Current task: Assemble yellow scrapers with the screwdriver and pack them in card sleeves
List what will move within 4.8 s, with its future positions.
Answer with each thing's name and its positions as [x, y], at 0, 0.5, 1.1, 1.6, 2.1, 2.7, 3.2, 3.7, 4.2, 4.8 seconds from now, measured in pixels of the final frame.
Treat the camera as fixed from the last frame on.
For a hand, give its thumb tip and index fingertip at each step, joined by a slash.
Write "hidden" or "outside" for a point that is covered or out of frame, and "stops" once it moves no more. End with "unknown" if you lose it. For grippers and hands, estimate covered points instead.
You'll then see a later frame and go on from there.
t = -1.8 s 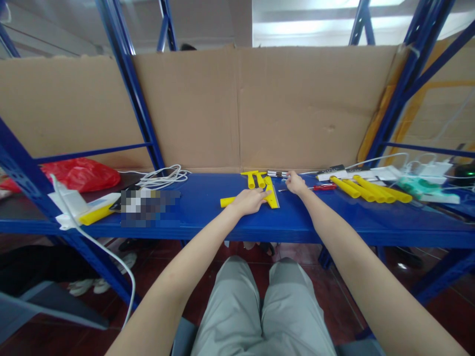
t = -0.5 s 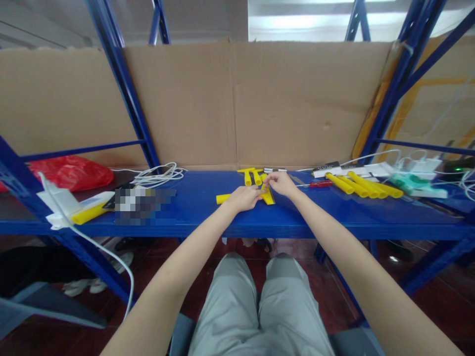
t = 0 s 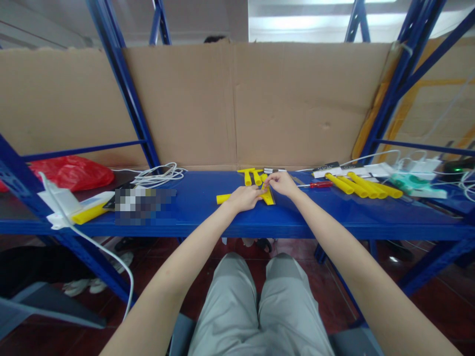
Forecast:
left hand: [261, 197]/[267, 190] [261, 197]/[267, 190] [261, 197]/[268, 189] [261, 197]/[268, 191] [260, 194]/[265, 187] [259, 194]/[264, 185] [257, 194]/[262, 186] [255, 194]/[261, 185] [253, 193]/[259, 187] [254, 190]/[257, 187]
right hand: [271, 181]/[264, 185] [265, 184]/[267, 181] [263, 185]/[267, 184] [264, 185]/[266, 183] [266, 185]/[266, 181] [263, 188]/[265, 186] [262, 190]/[265, 188] [260, 189]/[264, 189] [258, 189]/[263, 189] [256, 187]/[259, 188]

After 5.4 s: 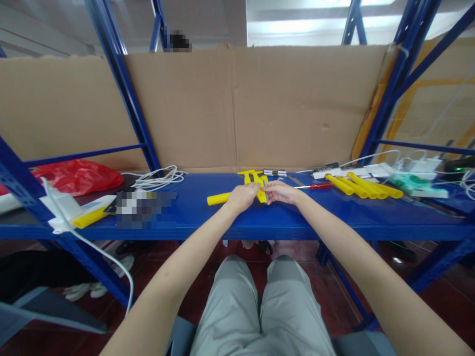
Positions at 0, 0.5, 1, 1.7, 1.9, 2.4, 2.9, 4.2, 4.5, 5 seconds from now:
yellow scraper: [240, 195] [238, 196] [240, 197] [242, 197] [242, 197] [242, 196] [241, 197] [249, 186] [249, 197] [249, 202]
left hand: [253, 191]/[257, 188] [251, 192]/[259, 185] [254, 194]/[261, 188] [255, 194]/[263, 188] [256, 195]/[264, 189] [257, 195]/[265, 189] [256, 193]/[264, 186] [251, 165]/[250, 165] [254, 183]/[256, 178] [258, 188]/[259, 185]
right hand: [259, 190]/[259, 190] [279, 176]/[280, 175] [287, 184]/[279, 180] [283, 183]/[280, 178] stops

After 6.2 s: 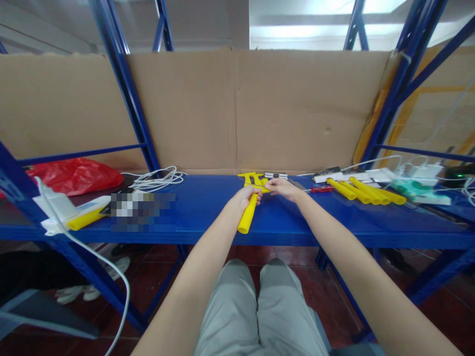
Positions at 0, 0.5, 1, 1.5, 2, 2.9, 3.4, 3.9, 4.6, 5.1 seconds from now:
right hand: [263, 187]/[266, 188] [261, 188]/[264, 189] [263, 188]/[265, 189] [263, 188]/[265, 186] [263, 189]/[265, 185] [269, 181]/[269, 179] unknown

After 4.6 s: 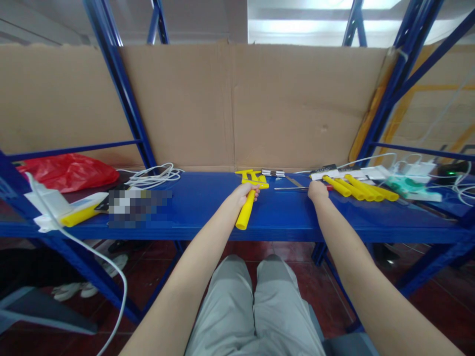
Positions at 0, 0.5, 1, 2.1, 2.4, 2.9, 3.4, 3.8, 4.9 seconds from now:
red-handled screwdriver: [306, 189] [308, 190] [308, 174] [303, 177] [303, 177] [304, 177] [304, 176] stops
right hand: [312, 188]/[310, 186] [314, 189]/[310, 186] [316, 176]/[309, 172] [310, 178]/[301, 173] [310, 177]/[302, 174] [310, 177]/[302, 175] [310, 177]/[301, 174] [312, 174]/[302, 172] [307, 175]/[297, 169]

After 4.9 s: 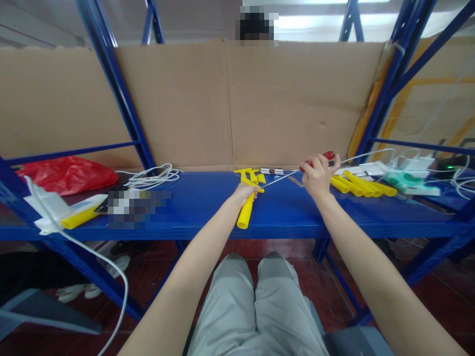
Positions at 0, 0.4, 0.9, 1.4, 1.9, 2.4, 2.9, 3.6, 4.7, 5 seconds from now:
yellow scraper: [248, 202] [247, 202] [226, 200] stops
red-handled screwdriver: [300, 170] [298, 171] [278, 183] [276, 188] stops
left hand: [259, 189]/[259, 187] [257, 189]/[257, 186] [238, 189]/[239, 188] [237, 190]/[237, 190] [236, 190]/[237, 190] [233, 192]/[233, 188] stops
right hand: [305, 172]/[295, 167] [305, 172]/[294, 169] [287, 184]/[279, 178] [281, 188]/[281, 187] [280, 188]/[281, 186] stops

